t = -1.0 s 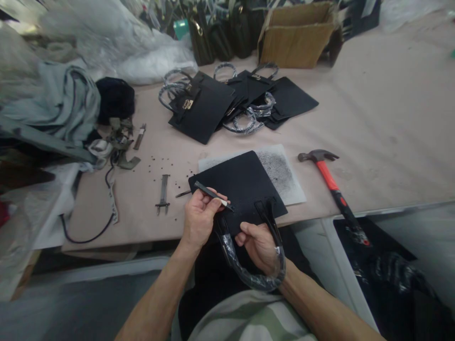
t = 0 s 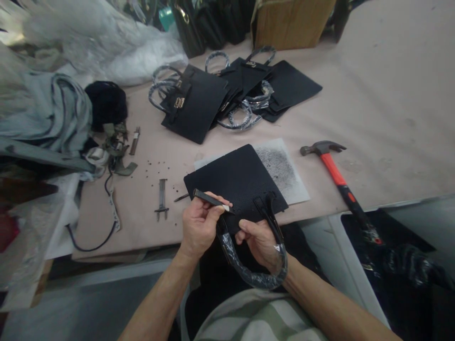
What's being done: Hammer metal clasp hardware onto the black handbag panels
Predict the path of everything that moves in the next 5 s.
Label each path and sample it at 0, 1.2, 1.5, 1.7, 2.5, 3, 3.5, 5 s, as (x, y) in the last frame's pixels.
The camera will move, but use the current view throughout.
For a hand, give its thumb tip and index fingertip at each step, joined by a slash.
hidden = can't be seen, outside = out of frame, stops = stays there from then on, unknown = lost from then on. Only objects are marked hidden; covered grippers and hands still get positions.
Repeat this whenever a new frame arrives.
red and black claw hammer: (339, 182) (339, 182) (339, 182) (339, 182) (342, 186) (368, 204) (374, 229) (323, 179)
flat metal chisel punch: (212, 201) (219, 196) (222, 196) (229, 203) (231, 200) (232, 200) (232, 199) (220, 194)
left hand: (223, 203)/(221, 202) (226, 203)/(228, 200) (226, 202)/(231, 199) (230, 207)/(235, 203) (231, 207)/(235, 205) (231, 206)/(235, 205) (231, 206)/(235, 203) (231, 199)/(227, 196)
right hand: (239, 220)/(242, 237) (232, 214)/(231, 231) (232, 218)/(234, 226) (262, 227)/(263, 234) (331, 176)/(339, 185) (341, 232)/(346, 240) (337, 226)/(340, 238) (242, 232)/(245, 225)

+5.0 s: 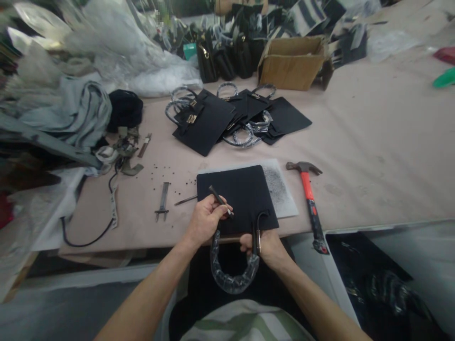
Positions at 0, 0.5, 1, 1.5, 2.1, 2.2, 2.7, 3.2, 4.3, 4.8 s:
black handbag panel with wrapped handle: (235, 200) (234, 194) (231, 196) stops
red and black claw hammer: (309, 197) (309, 197) (309, 197) (309, 197) (309, 197) (309, 197) (311, 201) hidden (302, 229) (316, 191)
flat metal chisel punch: (221, 201) (218, 196) (214, 201) (216, 202) (225, 199) (225, 201) (231, 205) (234, 201) (235, 207) (237, 200)
left hand: (230, 205)/(227, 203) (228, 201)/(225, 198) (227, 206)/(223, 203) (225, 207)/(226, 205) (229, 205)/(233, 202) (229, 207)/(233, 204) (233, 211)/(237, 208) (234, 211)/(238, 210) (234, 211)/(238, 211) (236, 210)/(238, 207)
right hand: (238, 237)/(240, 232) (241, 215)/(237, 233) (240, 224)/(239, 238) (237, 223)/(237, 237) (235, 215)/(231, 233) (235, 220)/(234, 234) (299, 211)/(301, 206) unknown

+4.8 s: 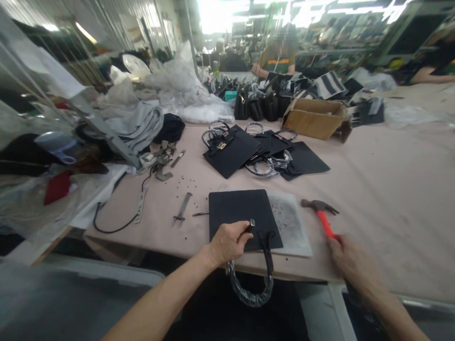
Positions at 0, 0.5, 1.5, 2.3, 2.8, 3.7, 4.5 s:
red and black claw hammer: (331, 237) (326, 239) (326, 239) (326, 239) (326, 239) (333, 243) (429, 283)
flat metal chisel punch: (252, 225) (218, 207) (198, 192) stops
thin round hole punch: (201, 214) (202, 214) (204, 214) (231, 225) (242, 219) (249, 230) (248, 230)
left hand: (249, 235)/(252, 233) (228, 212)/(225, 210) (202, 208)/(203, 210) (232, 217)/(227, 212) (245, 219)/(240, 216) (248, 231)/(252, 236) (247, 232)/(251, 237)
right hand: (327, 236)/(328, 244) (252, 250)/(251, 226) (250, 244)/(253, 224) (247, 248)/(253, 225) (248, 248)/(253, 225) (327, 235)/(329, 243) (340, 265)/(326, 283)

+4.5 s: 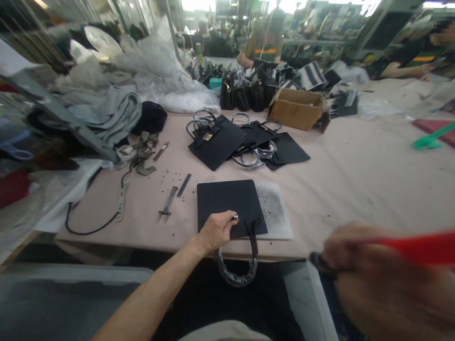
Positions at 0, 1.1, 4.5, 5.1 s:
black handbag panel with wrapped handle: (230, 208) (230, 208) (143, 208) outside
red and black claw hammer: (387, 250) (308, 203) stops
thin round hole punch: (235, 218) (222, 209) (201, 209) (201, 209)
left hand: (234, 220)/(238, 224) (219, 204)/(220, 208) (98, 263)/(117, 263) (49, 290)/(74, 274)
right hand: (317, 242)/(304, 259) (245, 234)/(239, 217) (240, 205)/(242, 188) (240, 202)/(243, 190)

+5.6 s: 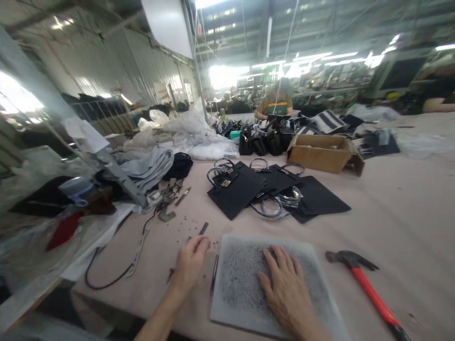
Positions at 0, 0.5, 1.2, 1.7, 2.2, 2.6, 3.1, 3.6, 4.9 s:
two-pronged metal punch: (172, 273) (172, 273) (172, 273) (172, 273) (172, 273) (172, 273) (172, 273) (172, 273) (210, 283)
black handbag panel with gold clasp: (237, 190) (236, 185) (249, 231) (267, 316) (312, 337) (264, 278) (258, 275) (267, 277) (262, 274)
left hand: (208, 240)/(209, 240) (240, 212)/(235, 197) (218, 256)/(233, 237) outside/(244, 340) outside (242, 303)/(239, 318) (257, 327)/outside (243, 318)/outside (219, 289)/(220, 281)
right hand: (262, 271)/(264, 252) (263, 273)/(264, 254) (275, 262)/(275, 248) (317, 287)/(316, 278) (303, 279)/(287, 265) (242, 263)/(232, 259) (281, 328)/(278, 300) (253, 300)/(249, 274) (253, 326)/(248, 274)

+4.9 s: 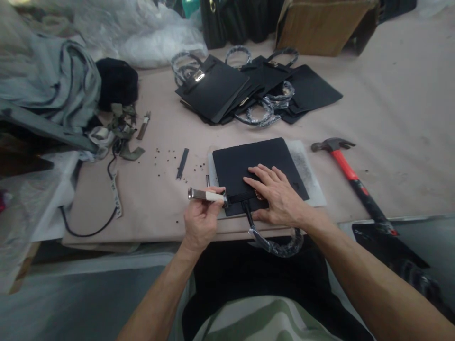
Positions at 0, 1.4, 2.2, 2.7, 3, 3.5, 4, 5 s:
two-pronged metal punch: (209, 196) (218, 207) (214, 204) (216, 204) (217, 197) (218, 200) (227, 188) (243, 192)
black handbag panel with gold clasp: (259, 176) (275, 191) (266, 189) (269, 189) (273, 188) (273, 185) (273, 175) (267, 177)
left hand: (220, 198)/(219, 192) (234, 210)/(232, 205) (233, 212)/(231, 208) (233, 211)/(231, 206) (233, 206)/(233, 201) (232, 208)/(233, 202) (236, 196)/(239, 191) (244, 202)/(248, 198)
right hand: (253, 213)/(245, 180) (254, 230)/(254, 232) (256, 231)/(255, 234) (252, 228)/(253, 234) (251, 228)/(251, 230) (248, 224)/(247, 226) (251, 214)/(248, 213) (348, 179)/(356, 186)

